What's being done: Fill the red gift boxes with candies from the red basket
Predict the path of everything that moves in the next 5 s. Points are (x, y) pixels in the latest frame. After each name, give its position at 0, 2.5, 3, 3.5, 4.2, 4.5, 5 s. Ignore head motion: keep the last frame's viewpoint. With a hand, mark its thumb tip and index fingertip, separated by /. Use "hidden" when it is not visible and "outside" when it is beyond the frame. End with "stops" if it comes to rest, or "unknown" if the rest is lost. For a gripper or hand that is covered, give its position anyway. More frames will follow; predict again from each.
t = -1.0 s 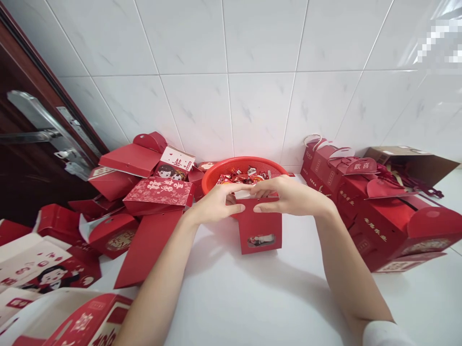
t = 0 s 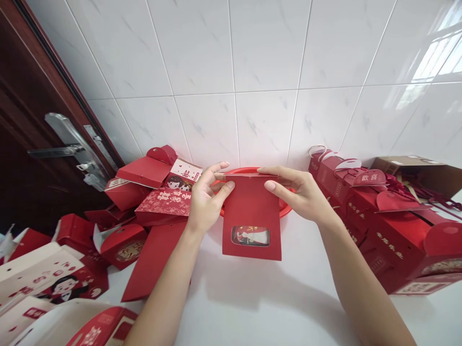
red gift bag with window: (251, 216) hidden hidden hidden outside stops
red gift bag with window: (152, 259) (152, 259) (152, 259) (174, 268) (241, 269) (284, 247) (284, 252)
left hand: (235, 182)/(228, 165) (251, 210)/(256, 212) (218, 203)/(220, 202) (197, 249)/(181, 247) (227, 259)/(233, 235) (234, 198)/(231, 196) (250, 220)/(251, 208)

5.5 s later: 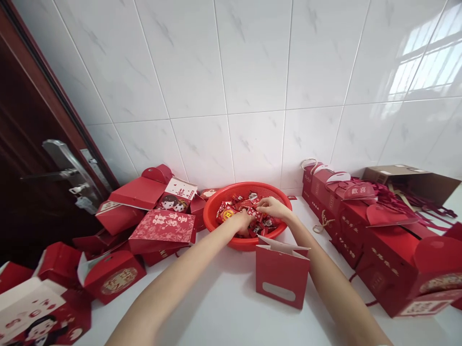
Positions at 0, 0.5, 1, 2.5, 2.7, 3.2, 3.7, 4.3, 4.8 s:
left hand: (247, 238)/(256, 221) (246, 219)/(251, 214) (250, 241)/(253, 208) (251, 209)/(258, 202) (252, 209)/(260, 203) (254, 208)/(258, 201) (249, 200)/(253, 194) stops
right hand: (257, 209)/(258, 210) (261, 213)/(258, 214) (263, 222)/(264, 226) (255, 199)/(265, 204) (256, 198)/(266, 203) (257, 199)/(265, 199) (259, 207)/(261, 200) (258, 209)/(260, 202) (260, 202)/(263, 199)

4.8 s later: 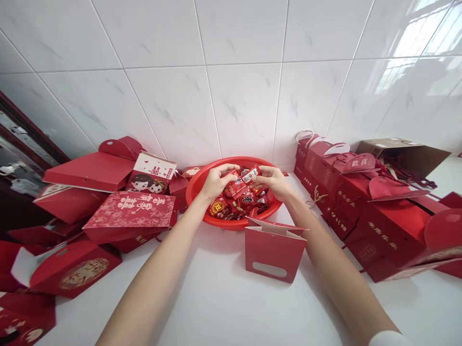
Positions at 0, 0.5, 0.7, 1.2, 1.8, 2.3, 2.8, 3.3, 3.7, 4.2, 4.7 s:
bunch of red and white candy packets: (244, 180) (255, 173) (256, 173) (259, 171) (259, 172) (263, 168) (260, 170) (261, 170) (250, 177) (262, 168) (262, 170)
left hand: (238, 177)/(240, 170) (238, 177)/(239, 170) (236, 177)/(237, 170) (215, 175)/(217, 169) (236, 182)/(231, 190) (231, 198)/(236, 190) (240, 202)/(240, 196) (249, 188)/(245, 185) (249, 183)/(248, 176) (233, 172)/(231, 176) (225, 190)/(220, 189)
right hand: (249, 180)/(253, 176) (254, 168)/(256, 172) (253, 167)/(255, 171) (255, 167)/(258, 172) (255, 166)/(257, 171) (260, 162)/(262, 168) (257, 165)/(259, 170) (257, 164)/(258, 170) (248, 172)/(252, 176) (258, 163)/(259, 168) (258, 163)/(258, 167)

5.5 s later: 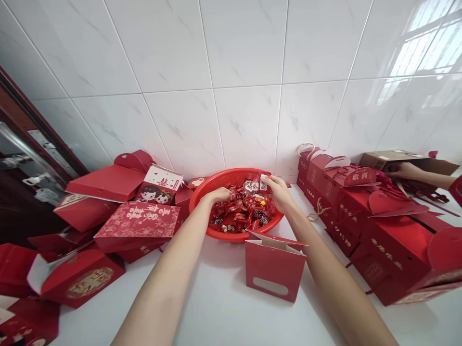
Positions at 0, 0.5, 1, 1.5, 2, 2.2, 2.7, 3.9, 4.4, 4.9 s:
bunch of red and white candy packets: (263, 183) (268, 180) (256, 185) (264, 180) (272, 186) (273, 190) (273, 193) (318, 201) (298, 225) (273, 217)
left hand: (231, 202)/(230, 201) (251, 183)/(249, 188) (252, 181)/(254, 187) (250, 179)/(258, 183) (248, 189)/(245, 177) (247, 190)/(245, 178) (249, 191)/(247, 175) (265, 245)/(271, 249) (267, 249)/(281, 226) (263, 248)/(273, 225)
right hand: (258, 176)/(259, 180) (262, 175)/(264, 179) (257, 174)/(259, 180) (260, 170)/(268, 178) (266, 180)/(280, 186) (266, 176)/(274, 186) (260, 182)/(256, 182) (303, 196)/(321, 200) (286, 221)/(303, 224) (270, 212)/(283, 217)

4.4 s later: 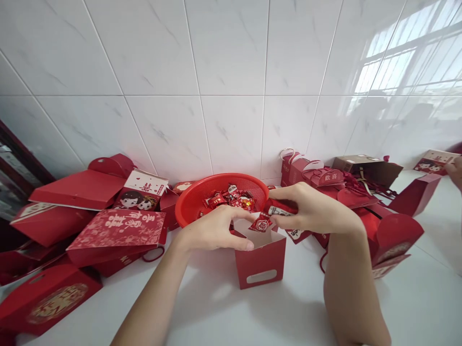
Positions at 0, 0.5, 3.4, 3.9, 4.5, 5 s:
open red gift box with rounded flaps and white interior: hidden hidden hidden outside (204, 299) (234, 293)
bunch of red and white candy packets: (280, 220) (259, 215) hidden hidden hidden hidden
right hand: (270, 218)/(284, 219) (256, 211)/(267, 214) unknown

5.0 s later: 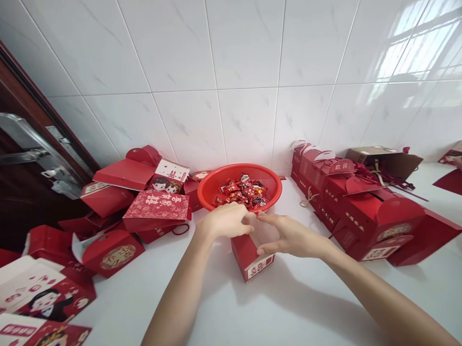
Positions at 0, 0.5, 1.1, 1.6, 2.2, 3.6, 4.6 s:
bunch of red and gold candy packets: hidden hidden (254, 185) (254, 177) (255, 173) (245, 165) (243, 167)
left hand: (249, 231)/(242, 236) (238, 227)/(238, 222) (220, 188)/(224, 182) (225, 192)/(235, 187) (236, 183)/(235, 185) (234, 172)/(230, 173) (232, 172)/(230, 173)
right hand: (256, 251)/(250, 225) (256, 198)/(258, 201) (253, 191)/(254, 186) (252, 177)/(255, 172) (255, 174)/(259, 169) (244, 166)/(244, 165) (239, 169)/(240, 166)

